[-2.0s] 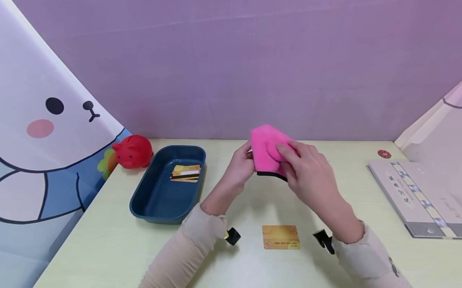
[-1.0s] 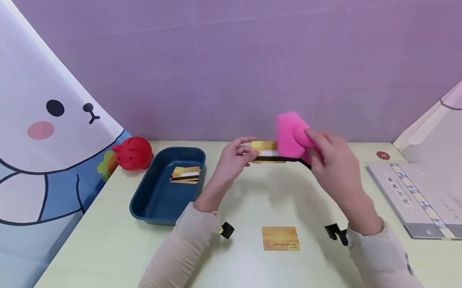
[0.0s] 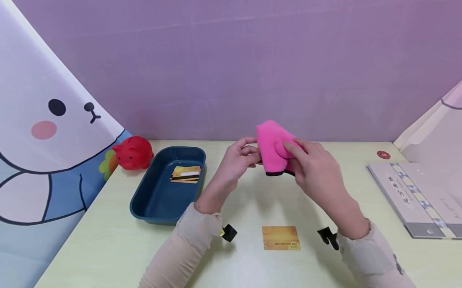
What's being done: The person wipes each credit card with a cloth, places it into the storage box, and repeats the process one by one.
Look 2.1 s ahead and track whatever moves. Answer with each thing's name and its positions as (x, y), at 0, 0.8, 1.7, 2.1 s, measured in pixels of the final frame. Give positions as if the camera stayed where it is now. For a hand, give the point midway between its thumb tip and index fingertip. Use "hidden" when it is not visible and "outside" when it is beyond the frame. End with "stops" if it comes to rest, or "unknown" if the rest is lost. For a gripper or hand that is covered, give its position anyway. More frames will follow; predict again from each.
pink cloth with black trim: (276, 148) (297, 141) stops
gold credit card: hidden (265, 141) (178, 162) (186, 174)
left hand: (260, 147) (249, 136) (171, 152) (168, 152)
right hand: (287, 153) (311, 143) (314, 140) (314, 140)

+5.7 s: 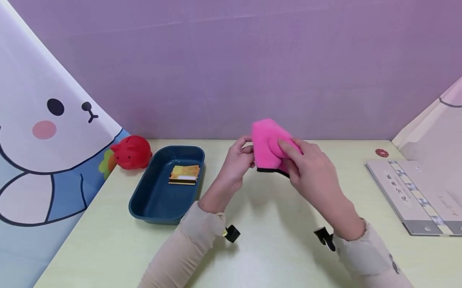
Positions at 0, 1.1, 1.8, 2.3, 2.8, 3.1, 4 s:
pink cloth with black trim: (271, 146) (270, 143) (278, 144) (303, 137) (306, 136) (304, 137) hidden
left hand: (258, 146) (261, 146) (261, 144) (252, 135) (250, 136) (251, 139) unknown
right hand: (281, 153) (285, 147) (290, 148) (318, 139) stops

